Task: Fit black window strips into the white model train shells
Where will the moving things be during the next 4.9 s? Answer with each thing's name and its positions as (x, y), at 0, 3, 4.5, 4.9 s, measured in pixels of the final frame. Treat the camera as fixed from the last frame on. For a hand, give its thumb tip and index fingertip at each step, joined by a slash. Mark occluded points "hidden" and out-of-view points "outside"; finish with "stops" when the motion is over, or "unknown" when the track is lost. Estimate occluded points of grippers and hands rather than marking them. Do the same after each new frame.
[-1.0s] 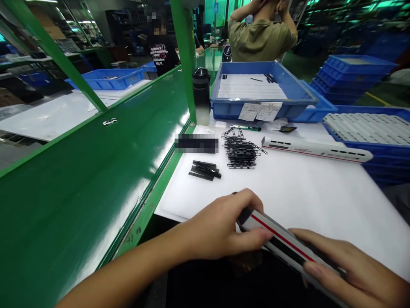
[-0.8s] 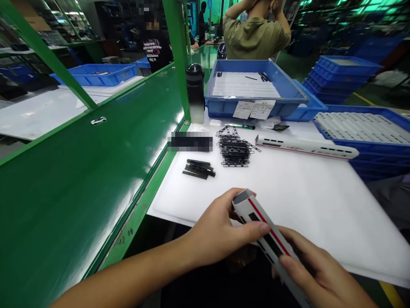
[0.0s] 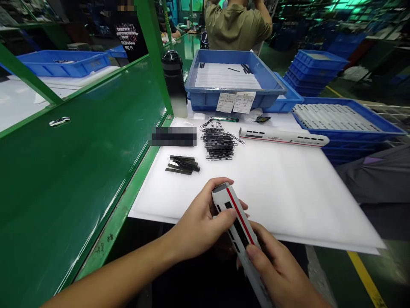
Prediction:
white train shell with red stripe: (244, 244) (2, 247) hidden hidden
white train shell with tapered nose: (284, 137) (294, 140) (258, 180) (269, 180)
right hand: (247, 241)/(234, 220) (290, 143)/(287, 134) (278, 194)/(269, 180) (286, 182)/(281, 175)

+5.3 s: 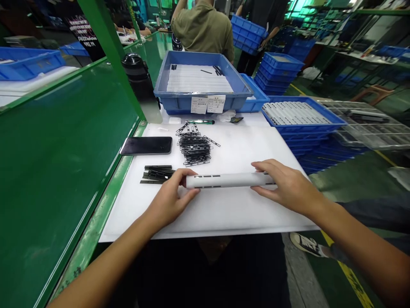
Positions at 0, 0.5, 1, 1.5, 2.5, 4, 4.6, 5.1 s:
white train shell with tapered nose: (234, 180) (225, 178) (238, 196) (265, 179) (238, 191) (234, 192) stops
black slotted window frame strip: hidden hidden hidden hidden (214, 143) (189, 176) (195, 178) (194, 182)
left hand: (196, 189)/(194, 175) (173, 166)/(174, 160) (199, 226)/(202, 199) (268, 272)/(290, 243) (197, 199)/(198, 187) (175, 179)/(177, 186) (189, 191)/(189, 181) (185, 187)/(187, 194)
right hand: (256, 186)/(253, 165) (275, 195)/(264, 173) (303, 158)/(301, 147) (259, 159)/(253, 156) (221, 148)/(220, 143) (194, 161)/(198, 172) (204, 173)/(206, 180) (199, 174)/(201, 180)

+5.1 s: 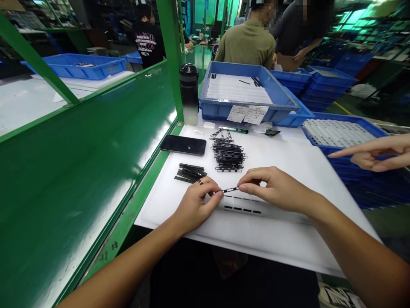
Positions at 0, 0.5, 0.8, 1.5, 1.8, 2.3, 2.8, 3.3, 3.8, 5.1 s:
dark tinted window strip: hidden hidden hidden hidden (205, 166) (204, 160) (235, 179) (250, 183) (251, 183) hidden
right hand: (240, 182)/(238, 188) (196, 176)/(202, 174) (198, 177)/(203, 175) (204, 170)/(204, 174) (206, 168)/(206, 171) (207, 161)/(209, 166) (250, 179)/(246, 178) (268, 186)/(265, 185) (270, 185)/(271, 184) (282, 172)/(256, 167)

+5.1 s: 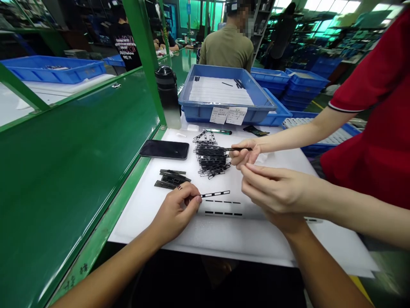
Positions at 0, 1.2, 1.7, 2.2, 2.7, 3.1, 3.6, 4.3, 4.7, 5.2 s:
right hand: (257, 172)/(233, 169) (248, 183)/(244, 183) unknown

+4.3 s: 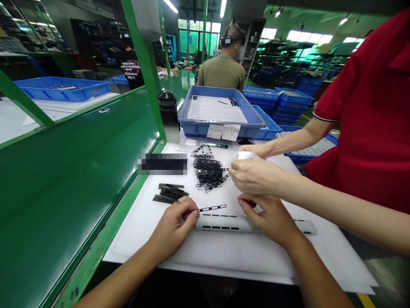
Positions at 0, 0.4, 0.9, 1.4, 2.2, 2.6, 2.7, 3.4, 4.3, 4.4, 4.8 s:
right hand: (242, 202)/(239, 205) (244, 200)/(237, 188) (247, 199)/(243, 200) unknown

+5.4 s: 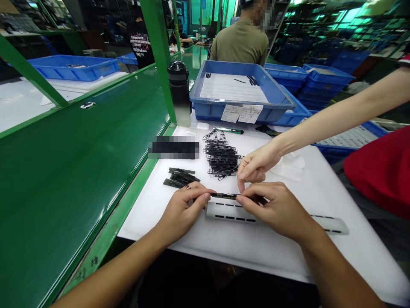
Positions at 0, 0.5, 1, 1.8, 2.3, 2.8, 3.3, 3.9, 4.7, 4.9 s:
black slotted window frame strip: (224, 196) (221, 196) (224, 194) (227, 200) (248, 251) (235, 230) (233, 223) (228, 219) (222, 213) (223, 217)
dark tinted window strip: (236, 198) (230, 198) (229, 197) (231, 200) (253, 256) (239, 231) (237, 225) (232, 222) (226, 216) (227, 220)
left hand: (210, 195)/(218, 195) (209, 196)/(218, 197) (212, 201)/(222, 196) (209, 203)/(219, 200) (224, 238)/(250, 234) (231, 227)/(249, 225) (231, 217)/(238, 222) (215, 199)/(223, 205) (224, 215)/(228, 219) (226, 216)/(228, 221)
right hand: (239, 197)/(242, 208) (237, 197)/(237, 205) (236, 197)/(235, 203) (245, 194)/(241, 189) (258, 262)/(261, 272) (235, 236)/(243, 248) (233, 233)/(239, 241) (234, 230)/(245, 252) (236, 233)/(243, 242) (237, 231)/(248, 244)

